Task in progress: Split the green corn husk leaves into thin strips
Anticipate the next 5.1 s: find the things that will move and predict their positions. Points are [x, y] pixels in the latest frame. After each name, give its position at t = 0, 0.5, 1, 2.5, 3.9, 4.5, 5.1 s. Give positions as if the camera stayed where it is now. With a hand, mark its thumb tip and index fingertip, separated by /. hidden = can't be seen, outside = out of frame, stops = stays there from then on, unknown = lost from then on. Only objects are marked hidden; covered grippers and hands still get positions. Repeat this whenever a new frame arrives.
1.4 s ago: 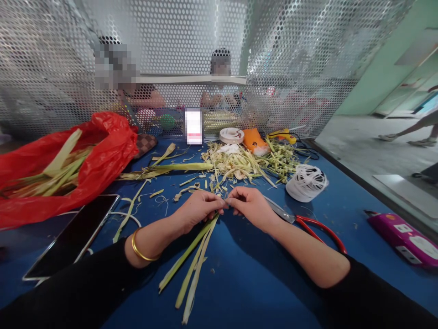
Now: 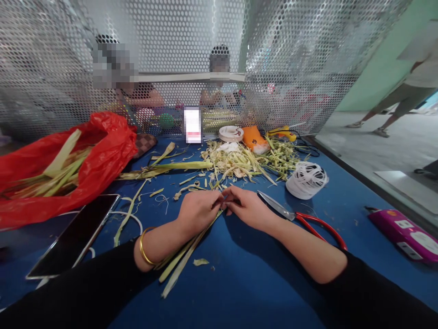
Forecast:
bundle of green corn husk strips: [192, 244] [192, 245] [192, 245] [194, 229] [211, 233] [187, 230] [183, 209]
left hand: [220, 203]/[221, 205] [222, 200]/[222, 203] [223, 200]/[222, 202] [214, 192]/[213, 197] [227, 193]/[224, 189] [226, 191]/[221, 194] [214, 183]/[211, 189]
right hand: [229, 204]/[221, 201] [229, 201]/[222, 198] [226, 202]/[227, 204] [236, 209]/[237, 216] [225, 195]/[227, 203] [223, 210]/[219, 217] [307, 239]/[300, 222]

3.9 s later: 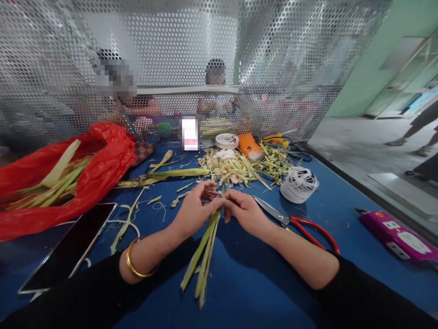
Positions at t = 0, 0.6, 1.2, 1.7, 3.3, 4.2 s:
bundle of green corn husk strips: [208, 239] [185, 237] [181, 216] [187, 188] [172, 221] [183, 258]
scissors with red and yellow handles: [291, 221] [291, 221] [286, 224] [279, 229] [261, 226] [280, 220]
left hand: [223, 199]/[220, 196] [222, 197]/[217, 200] [210, 190]/[207, 196] [200, 184]/[195, 194] [208, 186]/[202, 192] [218, 231]/[216, 218]
right hand: [221, 202]/[223, 209] [219, 216]/[216, 223] [302, 243]/[295, 226] [283, 246]/[275, 214] [264, 238]/[262, 220] [203, 206]/[210, 214]

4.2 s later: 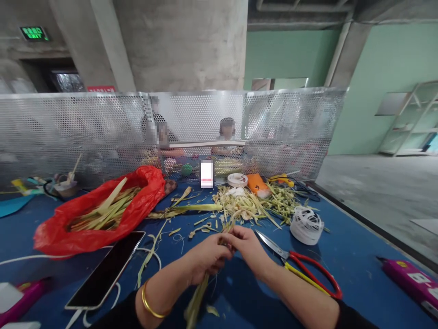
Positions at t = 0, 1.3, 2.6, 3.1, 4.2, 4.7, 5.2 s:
bundle of green corn husk strips: [205, 281] [222, 232] [227, 218] [230, 216] [230, 213] [225, 215] [220, 223]
left hand: [234, 260]/[232, 248] [228, 221]/[232, 229] [238, 242]/[235, 249] [238, 246]/[237, 250] [235, 233]/[232, 240] [232, 231]/[233, 237] [226, 226]/[226, 230]
right hand: [222, 234]/[227, 243] [238, 224]/[232, 226] [235, 228]/[237, 228] [234, 228]/[239, 232] [234, 222]/[240, 225] [233, 224]/[233, 225] [226, 251]/[221, 254]

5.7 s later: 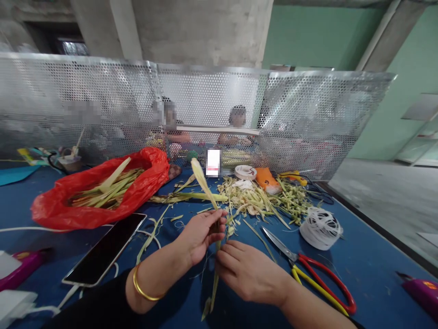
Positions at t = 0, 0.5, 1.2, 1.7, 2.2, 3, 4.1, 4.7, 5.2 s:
bundle of green corn husk strips: [218, 224] [237, 224] [227, 218] [239, 224] [236, 227] [223, 225] [218, 231] [223, 236] [238, 227]
left hand: [222, 211]/[225, 213] [247, 233]/[245, 241] [230, 217]/[232, 217] [247, 233]/[245, 242] [252, 240]/[250, 251] [232, 218]/[233, 226] [228, 217]/[229, 223] [229, 224]/[230, 225] [241, 225]/[240, 234]
right hand: [219, 274]/[218, 272] [244, 219]/[248, 229] [238, 222]/[238, 230] [242, 223]/[244, 226] [237, 230]/[244, 240] [241, 227]/[241, 236] [229, 261]/[216, 250] [225, 265]/[212, 252] [249, 215]/[247, 226]

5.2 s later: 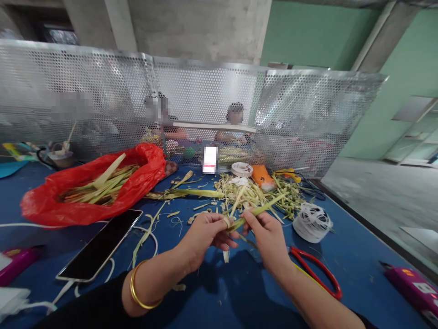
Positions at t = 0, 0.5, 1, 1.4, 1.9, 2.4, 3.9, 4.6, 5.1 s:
bundle of green corn husk strips: [234, 222] [233, 222] [217, 226] [218, 218] [217, 214] [218, 215] [219, 215] stops
left hand: [237, 220]/[235, 229] [230, 219]/[230, 226] [225, 210]/[226, 214] [221, 207]/[221, 208] [220, 208]/[221, 209] [221, 212]/[223, 213] [217, 204]/[219, 206] stops
right hand: [245, 210]/[242, 221] [235, 224]/[233, 218] [224, 246]/[222, 240] [228, 234]/[222, 221] [227, 229]/[219, 217] [217, 225]/[218, 234] [228, 233]/[236, 200] [237, 228]/[242, 198] [238, 237]/[222, 218]

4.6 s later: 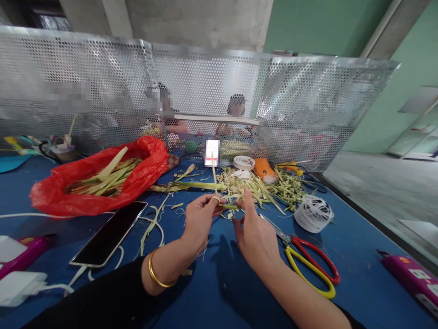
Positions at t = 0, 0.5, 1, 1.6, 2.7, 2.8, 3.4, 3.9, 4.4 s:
bundle of green corn husk strips: [224, 206] [225, 207] [229, 208] [240, 214] [240, 219] stops
left hand: [221, 195]/[222, 197] [221, 195]/[223, 198] [227, 198]/[228, 201] [235, 205]/[235, 211] [244, 224]/[242, 233] [246, 222]/[244, 232] [249, 222]/[246, 226] [240, 206]/[235, 216] [242, 213]/[238, 221]
right hand: [240, 218]/[245, 189] [242, 225]/[226, 208] [242, 216]/[235, 205] [244, 210]/[247, 220] [245, 215]/[243, 220] [245, 215]/[246, 223] [244, 209]/[252, 221] [250, 226]/[240, 225] [261, 208]/[256, 216]

